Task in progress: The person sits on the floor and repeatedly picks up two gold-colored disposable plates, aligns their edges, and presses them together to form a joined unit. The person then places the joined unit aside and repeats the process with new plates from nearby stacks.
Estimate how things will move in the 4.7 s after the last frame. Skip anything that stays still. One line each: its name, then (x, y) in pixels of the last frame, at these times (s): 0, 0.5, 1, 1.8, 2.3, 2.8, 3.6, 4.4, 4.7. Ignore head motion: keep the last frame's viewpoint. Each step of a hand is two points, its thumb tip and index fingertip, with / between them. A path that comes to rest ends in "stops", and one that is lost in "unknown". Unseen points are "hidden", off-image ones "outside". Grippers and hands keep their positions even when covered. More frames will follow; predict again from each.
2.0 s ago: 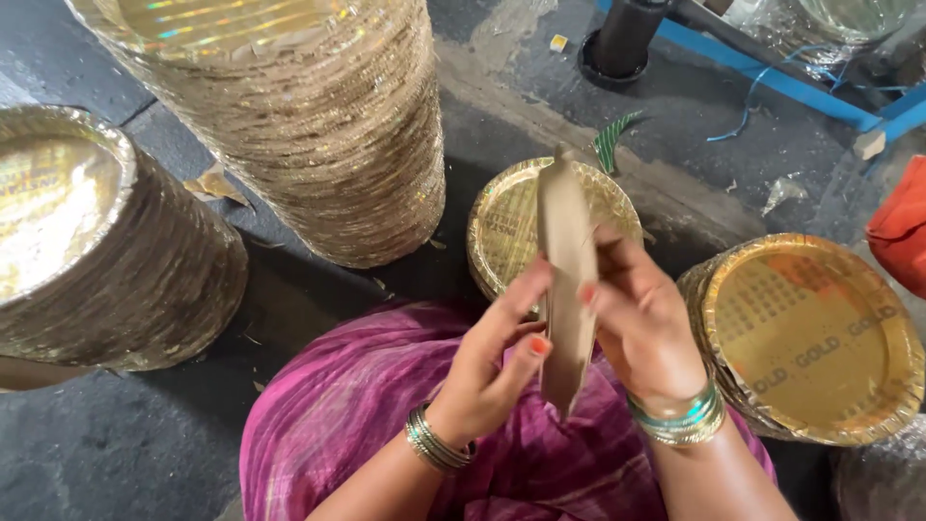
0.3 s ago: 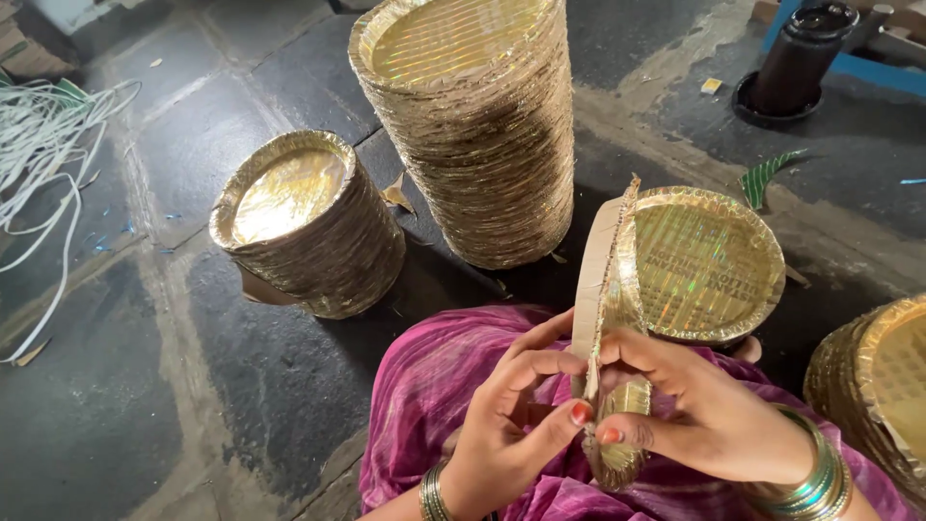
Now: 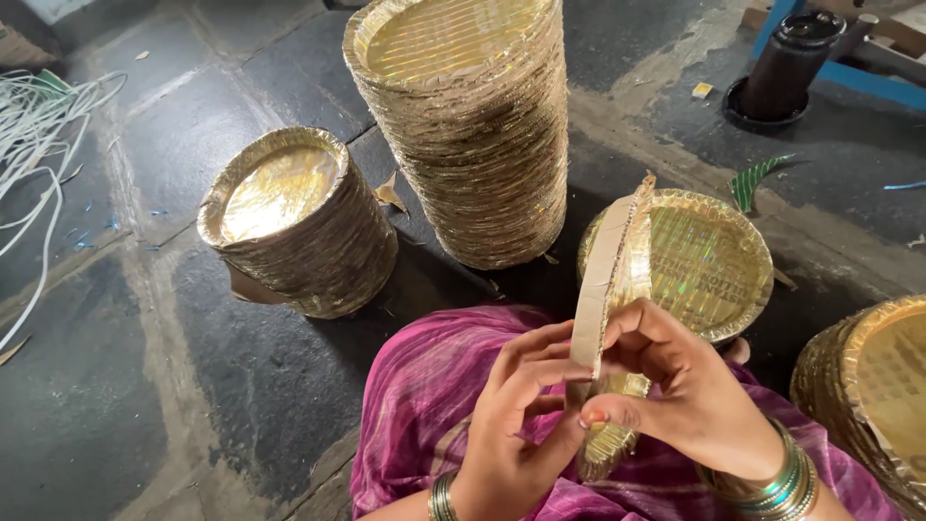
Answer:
striped holographic gold paper plate: (625, 327) (605, 333) (589, 342) (601, 337) (601, 330) (594, 327) (595, 336) (603, 332) (604, 337)
orange-gold printed paper plate: (598, 318) (579, 325) (565, 337) (574, 334) (572, 328) (564, 328) (561, 334) stops
left hand: (587, 414)/(588, 373) (580, 410)/(579, 359) (581, 404)/(564, 345) (566, 403)/(568, 349) (579, 404)/(575, 387) (565, 395)/(566, 381) (565, 409)/(565, 398) (564, 399)/(561, 394) (564, 392)/(564, 374)
right hand: (599, 409)/(592, 352) (614, 390)/(595, 330) (601, 403)/(578, 337) (603, 390)/(580, 342) (591, 417)/(570, 335) (604, 392)/(594, 337) (606, 399)/(592, 373) (603, 393)/(602, 368) (609, 388)/(595, 364)

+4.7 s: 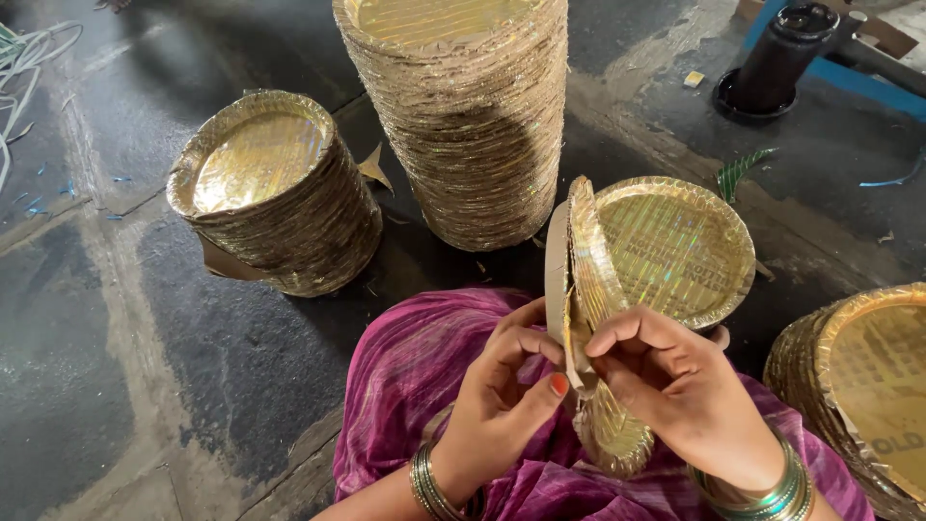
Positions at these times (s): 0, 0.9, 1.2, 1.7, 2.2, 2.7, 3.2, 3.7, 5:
striped holographic gold paper plate: (605, 324) (596, 322) (594, 324) (598, 323) (599, 328) (596, 328) (621, 316) (597, 350) hidden
orange-gold printed paper plate: (563, 321) (556, 316) (552, 320) (560, 318) (561, 321) (557, 324) (564, 351) (519, 399) (519, 297)
left hand: (562, 381)/(561, 361) (556, 381)/(554, 351) (552, 380)/(544, 341) (556, 382)/(547, 349) (550, 383)/(550, 348) (548, 383)/(549, 356) (500, 355)/(502, 325) (465, 341)/(443, 265) (442, 318)/(437, 276)
right hand: (606, 376)/(594, 351) (604, 377)/(597, 357) (590, 387)/(588, 360) (588, 384)/(585, 363) (582, 388)/(581, 361) (573, 403)/(571, 350) (639, 344)/(627, 290) (601, 448)/(525, 415) unknown

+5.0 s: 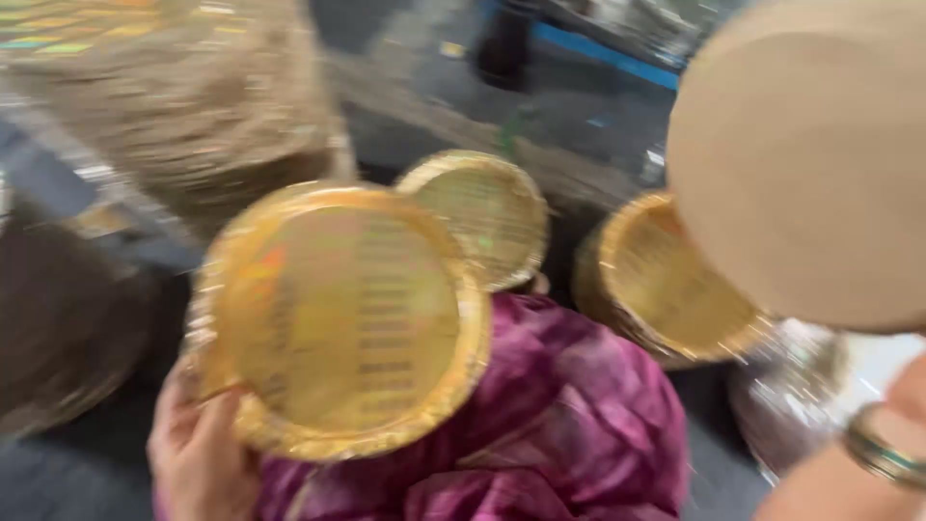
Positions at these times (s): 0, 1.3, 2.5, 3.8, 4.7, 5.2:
orange-gold printed paper plate: (342, 318) (653, 289) stops
striped holographic gold paper plate: (472, 220) (472, 220) (441, 233) (474, 270) (459, 272) (458, 271)
orange-gold printed paper plate: hidden hidden (410, 254) (419, 281) (410, 285) (405, 285)
left hand: (245, 385)/(223, 336) (305, 299)/(294, 273) (358, 299)/(362, 279) (406, 334)/(401, 280) (402, 335)/(399, 284) (402, 338)/(392, 284)

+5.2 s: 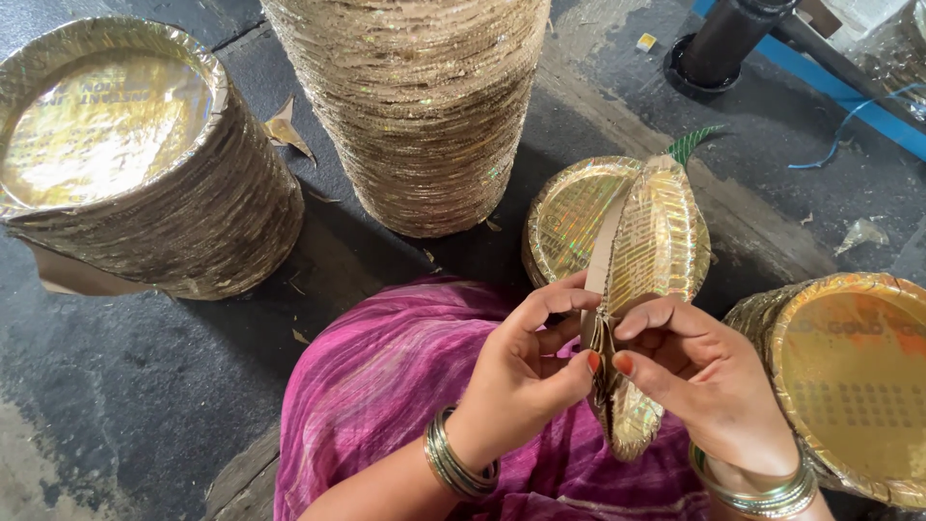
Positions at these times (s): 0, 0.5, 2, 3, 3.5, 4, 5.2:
striped holographic gold paper plate: (651, 304) (656, 301) (903, 160) (885, 412) hidden hidden hidden
orange-gold printed paper plate: (600, 304) (590, 307) (599, 266) outside (861, 407) (762, 394) (762, 394)
left hand: (596, 364)/(596, 302) (598, 362)/(594, 307) (468, 280)/(469, 237) (615, 360)/(621, 286) (516, 279)/(523, 256) (494, 273)/(499, 253) (527, 289)/(536, 271)
right hand: (629, 365)/(629, 336) (622, 366)/(625, 314) (886, 344)/(883, 316) (816, 419)/(814, 401) (758, 403)/(776, 372) (675, 323)/(686, 289) (579, 321)/(575, 289)

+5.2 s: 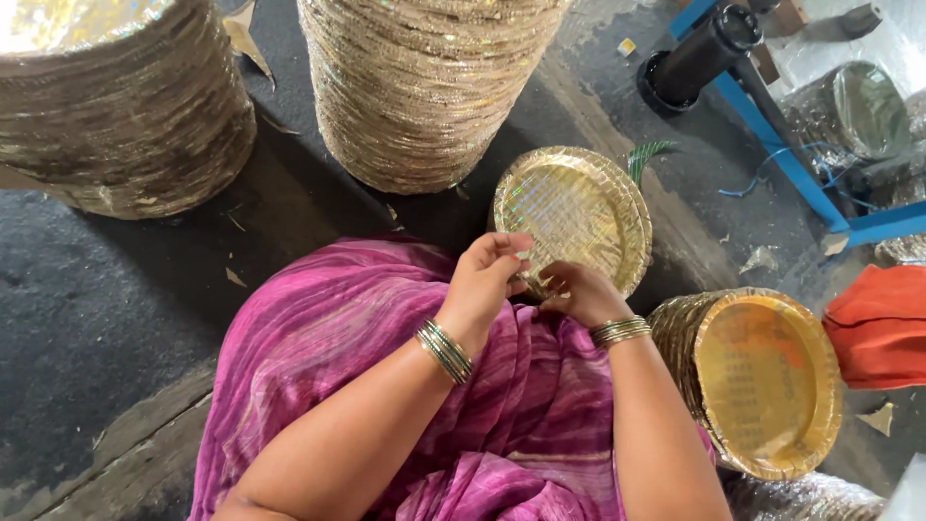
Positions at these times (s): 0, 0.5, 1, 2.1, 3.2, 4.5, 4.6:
striped holographic gold paper plate: (573, 224) (572, 217) (598, 279) (621, 267) stops
left hand: (516, 259)/(527, 243) (517, 261)/(530, 244) (576, 310)/(591, 242) (589, 340)/(598, 249) (589, 338)/(605, 247) (587, 336)/(596, 245) (590, 334)/(596, 245)
right hand: (547, 300)/(547, 270) (583, 266)/(572, 249) (605, 368)/(593, 269) (614, 350)/(597, 280) (626, 341)/(612, 287) stops

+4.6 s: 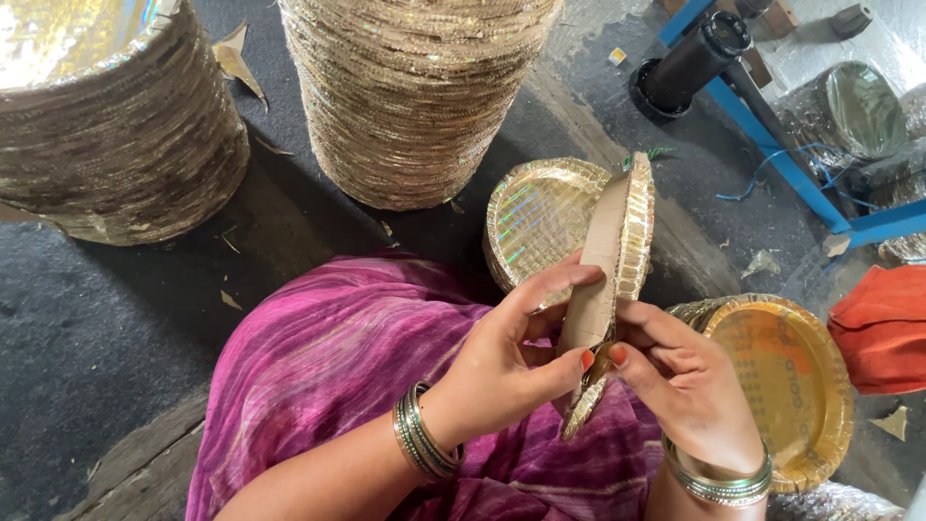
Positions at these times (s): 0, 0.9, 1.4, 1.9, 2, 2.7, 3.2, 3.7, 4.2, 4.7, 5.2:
striped holographic gold paper plate: (625, 289) (613, 293) (624, 292) (636, 280) (655, 302) (869, 370) (799, 398) (737, 412) hidden hidden hidden
orange-gold printed paper plate: (596, 295) (592, 295) (600, 292) (663, 316) (654, 333) (678, 323) (674, 276) (878, 349) (820, 409) stops
nested pair of gold paper plates: (554, 232) (554, 232) (554, 232) (554, 232) (554, 232) (554, 232) (554, 232) (554, 232) (554, 232) (550, 285) (555, 305)
left hand: (587, 362)/(590, 271) (583, 354)/(586, 268) (598, 372)/(587, 270) (543, 313)/(533, 304) (515, 289)/(505, 279) (483, 282)/(493, 231) (496, 270)/(494, 229) (609, 334)/(611, 293) (486, 264)/(487, 238) (535, 296)/(536, 252) (622, 387)/(625, 302)
right hand: (621, 359)/(611, 308) (619, 351)/(624, 331) (612, 359)/(627, 318) (629, 325)/(631, 269) (661, 315)/(651, 265) outside (728, 413)/(734, 378) (738, 414)/(741, 396) (620, 351)/(635, 316) (583, 297)/(572, 265) (642, 380)/(614, 337)

